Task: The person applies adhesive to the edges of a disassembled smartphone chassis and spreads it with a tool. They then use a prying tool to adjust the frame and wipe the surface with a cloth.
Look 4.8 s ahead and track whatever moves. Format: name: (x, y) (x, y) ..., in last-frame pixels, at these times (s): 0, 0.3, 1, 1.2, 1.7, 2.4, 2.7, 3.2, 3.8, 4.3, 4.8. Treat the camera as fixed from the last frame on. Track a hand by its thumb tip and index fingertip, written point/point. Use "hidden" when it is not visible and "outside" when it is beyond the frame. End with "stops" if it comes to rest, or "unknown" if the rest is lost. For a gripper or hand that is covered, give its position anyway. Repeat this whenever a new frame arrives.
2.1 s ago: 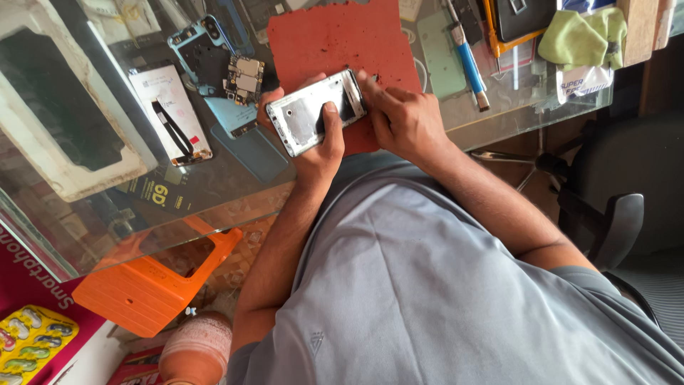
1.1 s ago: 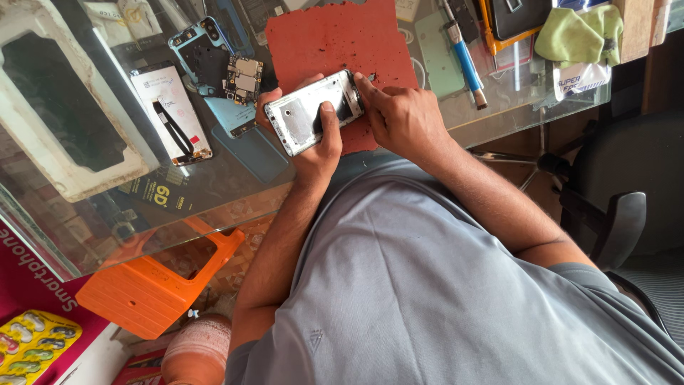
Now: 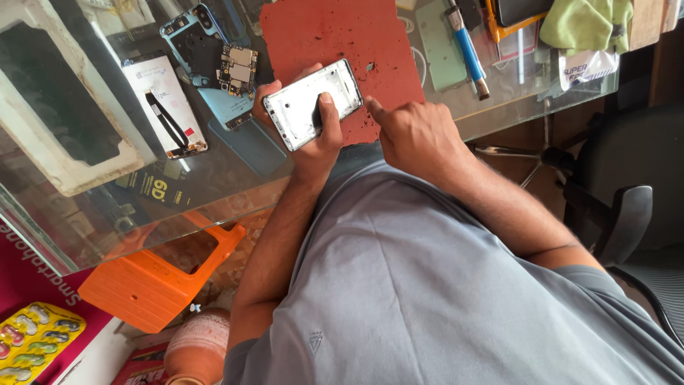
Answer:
silver smartphone chassis: (312, 104) (312, 106) (302, 121) (303, 122) (313, 110) (310, 101) (309, 101) (352, 83) (345, 86) stops
thin metal prying tool: hidden hidden hidden hidden hidden hidden hidden (403, 87) (373, 73) hidden hidden
left hand: (324, 96)/(279, 80) (323, 96)/(280, 81) (307, 113)/(254, 83) (302, 116)/(256, 80) (314, 106)/(268, 71) (324, 104)/(282, 82) (324, 104)/(276, 80) (302, 104)/(266, 63) (334, 62)/(322, 35) stops
right hand: (390, 128)/(371, 99) (377, 118)/(363, 81) (398, 83)/(374, 46) (404, 46)/outside (408, 60)/(389, 21) (386, 110)/(363, 83) (396, 106)/(373, 75) (385, 74)/(371, 44) (357, 56)/(344, 30) (357, 63)/(335, 36) (383, 95)/(358, 77)

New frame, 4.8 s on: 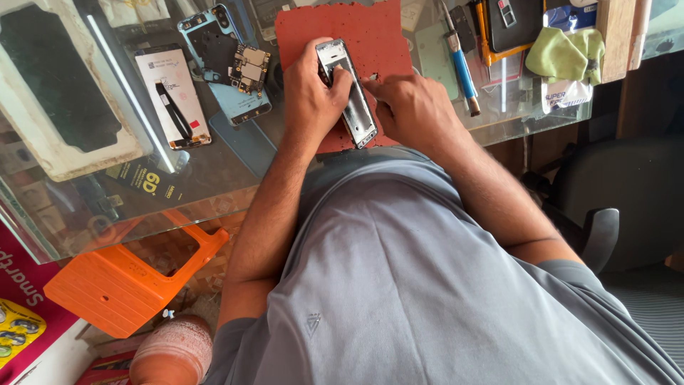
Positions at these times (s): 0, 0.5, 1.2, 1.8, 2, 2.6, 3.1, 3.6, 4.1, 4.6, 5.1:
silver smartphone chassis: (347, 93) (345, 93) (349, 95) (337, 84) (335, 84) (327, 74) (328, 79) (329, 80) (325, 79) (320, 84) (323, 94)
white adhesive bottle with red cap: hidden hidden hidden hidden hidden (591, 30) (427, 134) (415, 138) (428, 127) stops
left hand: (339, 65)/(334, 44) (336, 65)/(331, 43) (341, 73)/(332, 42) (330, 66)/(313, 35) (324, 63)/(311, 34) (321, 68)/(287, 41) (323, 75)/(287, 53) (324, 75)/(289, 53) (317, 73)/(284, 51) (306, 66)/(284, 41) (310, 67)/(299, 46)
right hand: (384, 103)/(362, 84) (395, 140)/(376, 123) (390, 166)/(375, 157) (440, 90)/(443, 56) (557, 25)/(591, 12) (558, 47)/(598, 21) (417, 151)/(420, 114) (408, 154)/(407, 120) (419, 144)/(422, 106) (425, 141)/(427, 104) (424, 144)/(422, 108)

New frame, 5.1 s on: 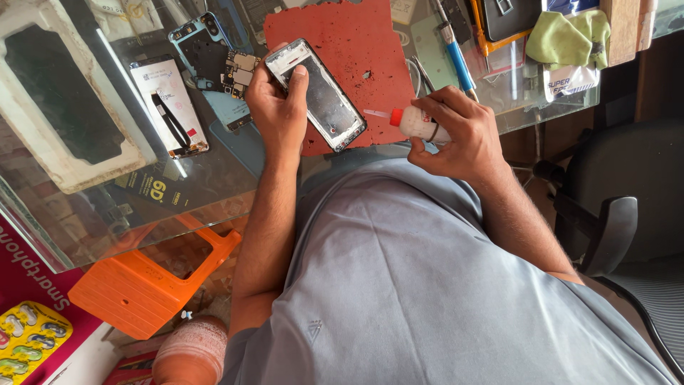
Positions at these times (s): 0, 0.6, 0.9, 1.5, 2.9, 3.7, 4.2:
silver smartphone chassis: (315, 95) (330, 110) (336, 118) (342, 127) (334, 116) (336, 105) (336, 120)
white adhesive bottle with red cap: (420, 124) (410, 124) (410, 111) (410, 79) (469, 59) hidden hidden
blue-handled brush: (458, 64) (458, 64) (458, 64) (458, 64) (458, 64) (458, 64) (472, 58)
left hand: (300, 69)/(288, 48) (321, 77)/(318, 57) (330, 85)/(327, 64) (341, 93)/(340, 70) (336, 85)/(333, 63) (341, 80)/(324, 84) (345, 93)/(327, 77)
right hand: (419, 140)/(415, 103) (412, 138)/(407, 102) (411, 125)/(407, 88) (410, 97)/(409, 55) (466, 72)/(496, 22) outside (457, 61)/(466, 47)

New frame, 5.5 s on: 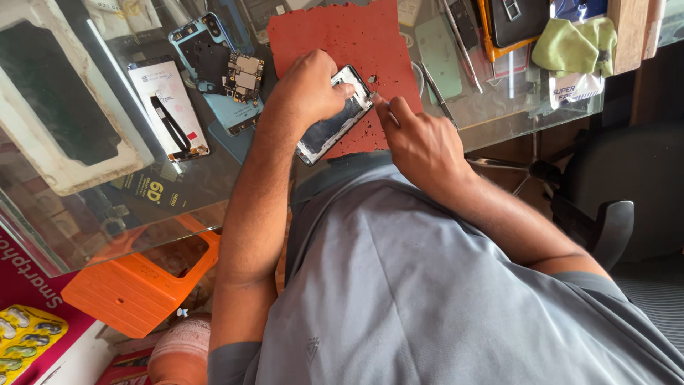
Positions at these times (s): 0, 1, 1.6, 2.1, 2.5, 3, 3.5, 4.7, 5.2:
blue-handled brush: (397, 119) (406, 125) (400, 119) (404, 120) (396, 107) (393, 112) (392, 110) stops
right hand: (394, 124)/(375, 89) (400, 131)/(384, 99) (403, 133)/(394, 103) (411, 131)/(398, 104) (403, 126)/(392, 96) (400, 130)/(388, 98) (398, 128)/(388, 95) (397, 130)/(378, 87) (400, 132)/(384, 85)

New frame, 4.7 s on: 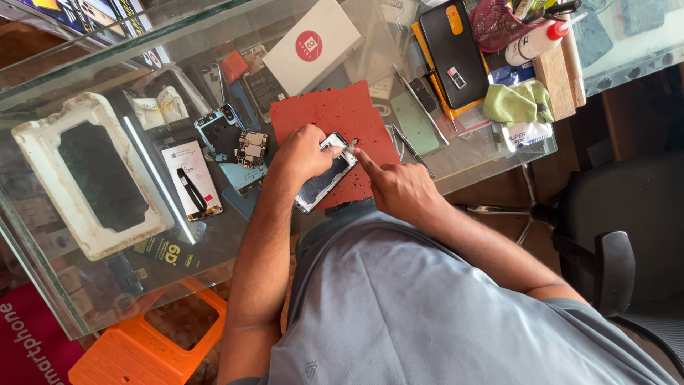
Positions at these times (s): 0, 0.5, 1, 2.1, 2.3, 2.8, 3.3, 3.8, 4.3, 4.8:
silver smartphone chassis: (325, 174) (327, 173) (326, 172) (327, 172) (323, 173) (328, 172) (326, 173) (329, 163) (334, 159) (335, 157)
blue-handled brush: (367, 161) (368, 160) (375, 166) (381, 175) (364, 156) (383, 175) (363, 151) (392, 147) (355, 129) (355, 132)
left hand: (339, 149)/(319, 154) (339, 148)/(320, 154) (340, 148)/(320, 154) (340, 148)/(321, 153) (340, 148)/(321, 153) (342, 149)/(320, 155) (341, 149)/(320, 154) (331, 141)/(316, 145) (332, 138)/(316, 126) (331, 138)/(317, 128)
right hand: (379, 180)/(357, 147) (381, 180)/(361, 145) (386, 185)/(363, 148) (387, 190)/(363, 152) (377, 178)/(354, 141) (389, 188)/(364, 150) (376, 174)/(352, 136) (406, 174)/(385, 134) (364, 148)/(347, 115) (368, 157)/(349, 120)

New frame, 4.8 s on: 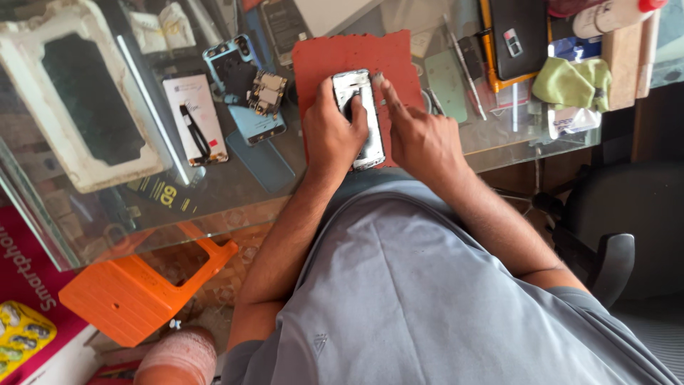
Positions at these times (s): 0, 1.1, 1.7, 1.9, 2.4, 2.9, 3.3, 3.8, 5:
silver smartphone chassis: (359, 120) (361, 123) (357, 116) (355, 120) (355, 118) (361, 116) (362, 115) (361, 116) (347, 112)
blue-handled brush: (387, 94) (381, 102) (389, 137) (375, 106) (389, 129) (401, 154) (396, 157) (394, 141) (428, 131)
left hand: (359, 96)/(344, 81) (358, 97)/(346, 77) (355, 91)/(343, 73) (352, 92)/(341, 73) (352, 92)/(343, 71) (358, 89)/(347, 69) (358, 88)/(348, 69) (359, 89)/(348, 69) (338, 104)/(305, 75)
right hand: (396, 126)/(383, 79) (390, 128)/(378, 87) (403, 156)/(385, 116) (389, 140)/(376, 98) (395, 157)/(383, 108) (403, 158)/(392, 116) (409, 176)/(392, 134) (399, 161)/(389, 118) (428, 154)/(420, 109)

